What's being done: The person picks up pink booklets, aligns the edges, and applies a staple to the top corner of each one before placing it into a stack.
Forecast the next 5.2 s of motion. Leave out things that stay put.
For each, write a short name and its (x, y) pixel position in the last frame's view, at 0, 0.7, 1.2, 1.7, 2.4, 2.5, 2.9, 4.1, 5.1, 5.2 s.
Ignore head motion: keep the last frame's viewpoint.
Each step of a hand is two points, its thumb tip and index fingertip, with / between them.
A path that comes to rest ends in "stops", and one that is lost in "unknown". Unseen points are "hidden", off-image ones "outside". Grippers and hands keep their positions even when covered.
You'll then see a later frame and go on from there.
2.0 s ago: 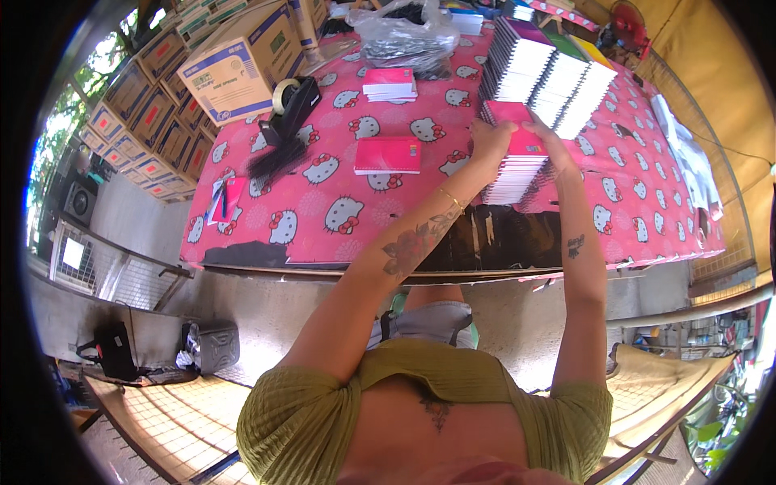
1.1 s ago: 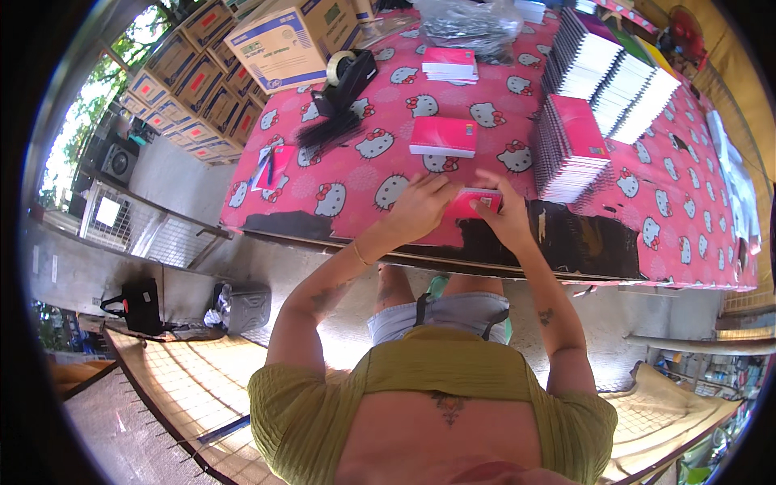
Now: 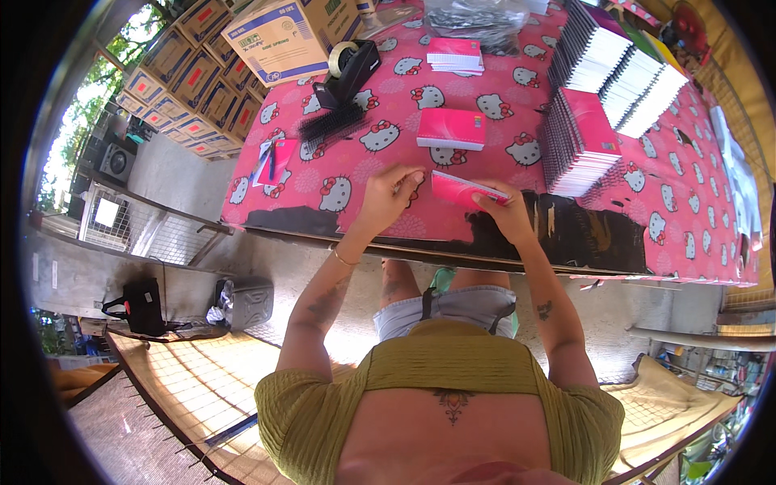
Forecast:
pink booklet: (468, 192) (462, 195) (463, 201) (464, 209) (460, 208) (460, 207) (452, 203) (469, 208) (591, 117) (591, 117)
black spiral coil: (409, 179) (429, 176) hidden hidden hidden hidden (450, 191) (472, 199) (572, 117) (572, 117)
left hand: (418, 177)/(421, 169) (436, 182)/(436, 174) (457, 193)/(438, 145) (474, 213)/(456, 162) (460, 202)/(462, 178) (463, 213)/(461, 178) (477, 244)/(467, 193) (479, 209)/(482, 194) (561, 75)/(561, 61) (516, 103)/(516, 90)
right hand: (474, 197)/(472, 184) (474, 200)/(470, 187) (473, 201)/(469, 186) (473, 205)/(466, 191) (468, 209)/(464, 197) (466, 211)/(463, 201) (466, 211)/(464, 192) (500, 206)/(501, 200) (603, 129)/(618, 108) (583, 143)/(597, 120)

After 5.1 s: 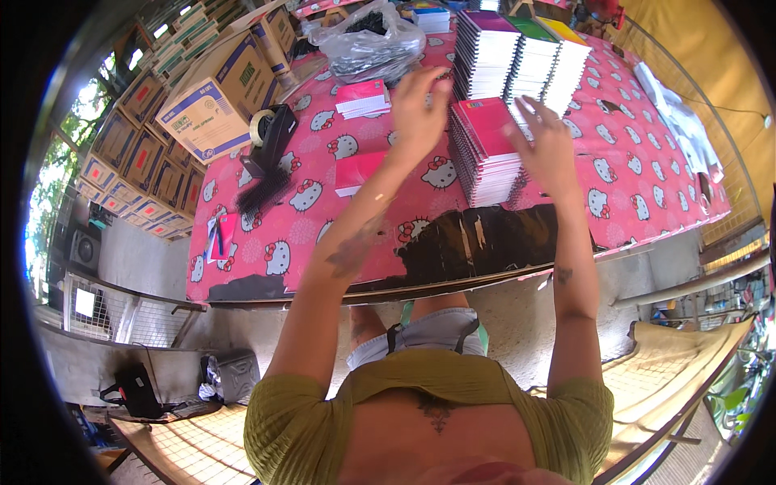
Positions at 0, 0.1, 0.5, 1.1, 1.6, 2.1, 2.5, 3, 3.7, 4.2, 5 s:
pink booklet: (361, 170) (361, 170) (361, 168) (393, 232) (395, 228) (396, 231) (397, 234) (398, 235) (397, 244) (401, 246) (403, 247)
black spiral coil: hidden hidden hidden (264, 190) (340, 232) (349, 226) (361, 225) (373, 217) (389, 228) hidden hidden
left hand: (445, 91)/(442, 77) (410, 133)/(408, 120) (361, 190)/(365, 176) (279, 195)/(278, 189) (349, 230)/(348, 219) (360, 230)/(359, 217) (370, 228)/(364, 203) (388, 253)/(363, 212) (395, 244)/(365, 203) (415, 258)/(386, 213) (405, 244)/(403, 225)
right hand: (502, 129)/(513, 102) (483, 150)/(493, 122) (459, 163)/(463, 129) (404, 234)/(401, 219) (406, 231)/(399, 219) (407, 234)/(400, 223) (407, 236)/(399, 223) (403, 238)/(395, 223) (396, 247)/(389, 234) (400, 249)/(393, 235) (397, 254)/(397, 238)

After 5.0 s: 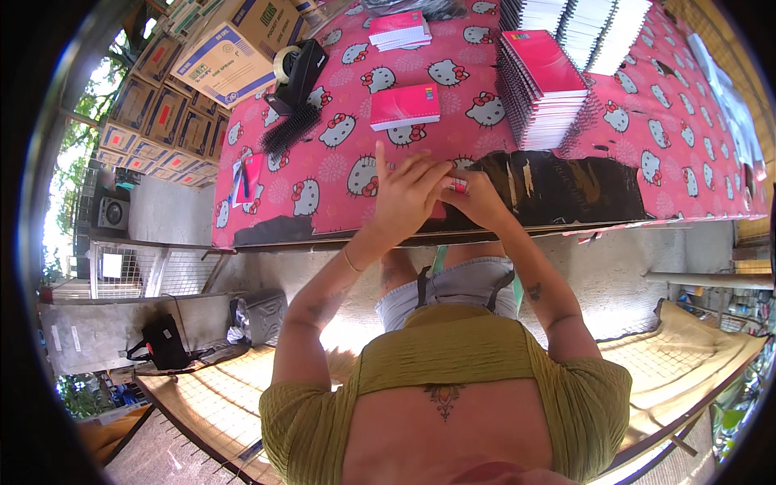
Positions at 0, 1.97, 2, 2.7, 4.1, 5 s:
pink booklet: (446, 188) (544, 59) stops
pink booklet: (405, 104) (405, 104) (402, 105) (439, 170) (440, 169) (437, 185)
black spiral coil: hidden hidden hidden (291, 126) (392, 155) hidden
left hand: (449, 184)/(447, 164) (405, 119)/(413, 103) (401, 123)/(409, 107) (306, 130)/(304, 124) (402, 162)/(402, 151) (439, 188)/(408, 135)
right hand: (439, 195)/(440, 178) (622, 140)/(634, 122) (608, 144)/(618, 123) (451, 172)/(448, 151) (452, 172)/(444, 159) (440, 179)/(432, 165)

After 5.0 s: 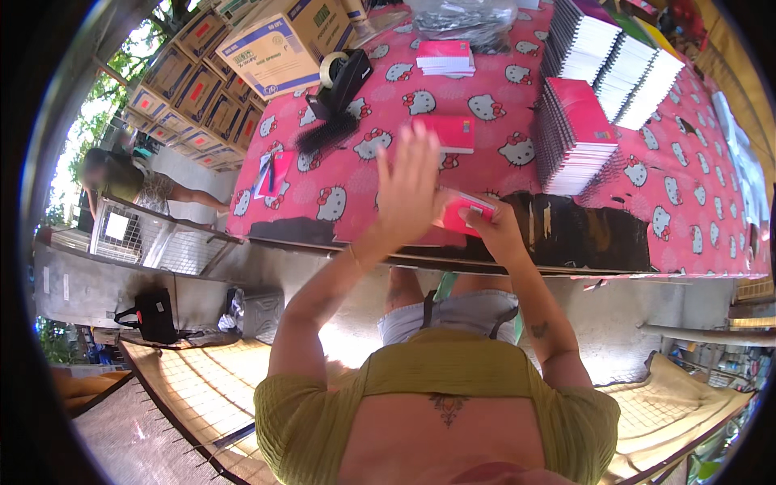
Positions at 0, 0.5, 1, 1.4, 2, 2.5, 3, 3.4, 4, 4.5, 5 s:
pink booklet: (461, 213) (472, 207) (462, 209) (464, 211) (490, 155) (586, 108) stops
pink booklet: (445, 132) (445, 132) (445, 132) (445, 132) (445, 132) (445, 132) (444, 133) (444, 129) (441, 130) (439, 131) (466, 161)
black spiral coil: hidden hidden (456, 198) (464, 201) hidden hidden (564, 109) stops
left hand: (463, 217)/(443, 162) (481, 241)/(469, 189) (477, 237)/(470, 193) (472, 211)/(473, 199) (493, 183)/(493, 161) (574, 77)/(574, 60) (437, 158)/(444, 145) (441, 142)/(443, 138) (441, 143)/(442, 139) (435, 134)/(434, 127) (443, 157)/(453, 144)
right hand: (466, 209)/(460, 194) (470, 208)/(464, 191) (463, 216)/(462, 200) (492, 209)/(489, 200) (514, 191)/(529, 167) (597, 109)/(614, 91) (526, 187)/(525, 166) (493, 192)/(488, 173) (476, 202)/(476, 184) (462, 145)/(466, 128) (477, 171)/(488, 142)

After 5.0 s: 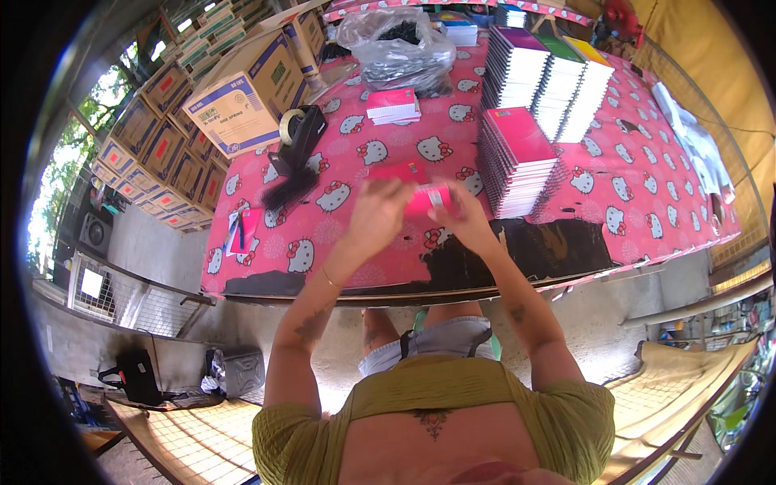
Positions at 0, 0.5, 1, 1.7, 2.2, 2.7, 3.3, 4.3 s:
pink booklet: (421, 200) (432, 233) (426, 235) (424, 235) (430, 241) (437, 237) stops
black spiral coil: hidden hidden (300, 183) (375, 224) (392, 230) (412, 217) (429, 231) hidden
left hand: (399, 200)/(407, 186) (393, 229)/(392, 200) (315, 195)/(315, 184) (385, 226)/(384, 216) (398, 237)/(396, 224) (425, 254)/(406, 213) (440, 254)/(421, 204) (453, 266)/(441, 218)
right hand: (432, 209)/(439, 180) (444, 234)/(445, 218) (437, 241)/(429, 226) (436, 238)/(430, 226) (439, 245)/(430, 232) (440, 239)/(434, 223) (438, 245)/(431, 230) (440, 251)/(435, 241)

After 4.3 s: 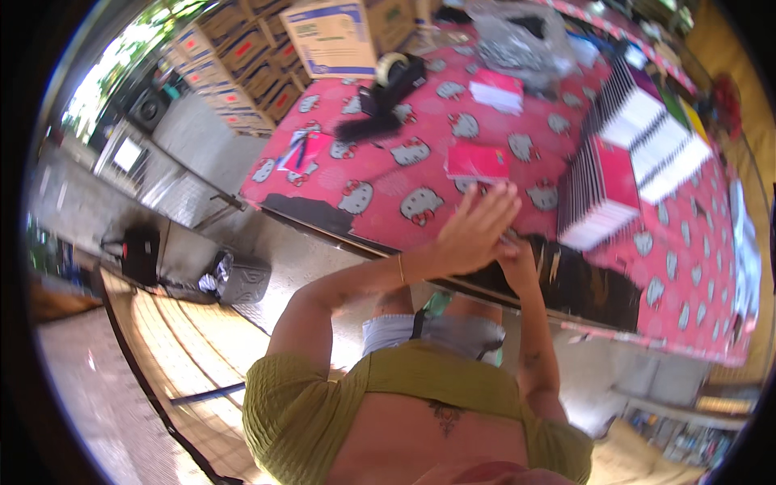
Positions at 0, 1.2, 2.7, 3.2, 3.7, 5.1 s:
pink booklet: (500, 239) (503, 251) (620, 173) stops
pink booklet: (478, 161) (478, 161) (496, 228) (496, 230) (497, 231) (509, 236)
black spiral coil: hidden (511, 236) (603, 168) stops
black spiral coil: hidden hidden (394, 150) (449, 207) (462, 201) (510, 214)
left hand: (503, 268)/(512, 218) (501, 240)/(511, 232) (415, 162)/(415, 149) (458, 209)/(462, 198) (465, 206)/(469, 195) (504, 246)/(503, 192)
right hand: (495, 248)/(494, 236) (524, 243)/(531, 238) (505, 235)/(512, 216) (505, 236)/(505, 224) stops

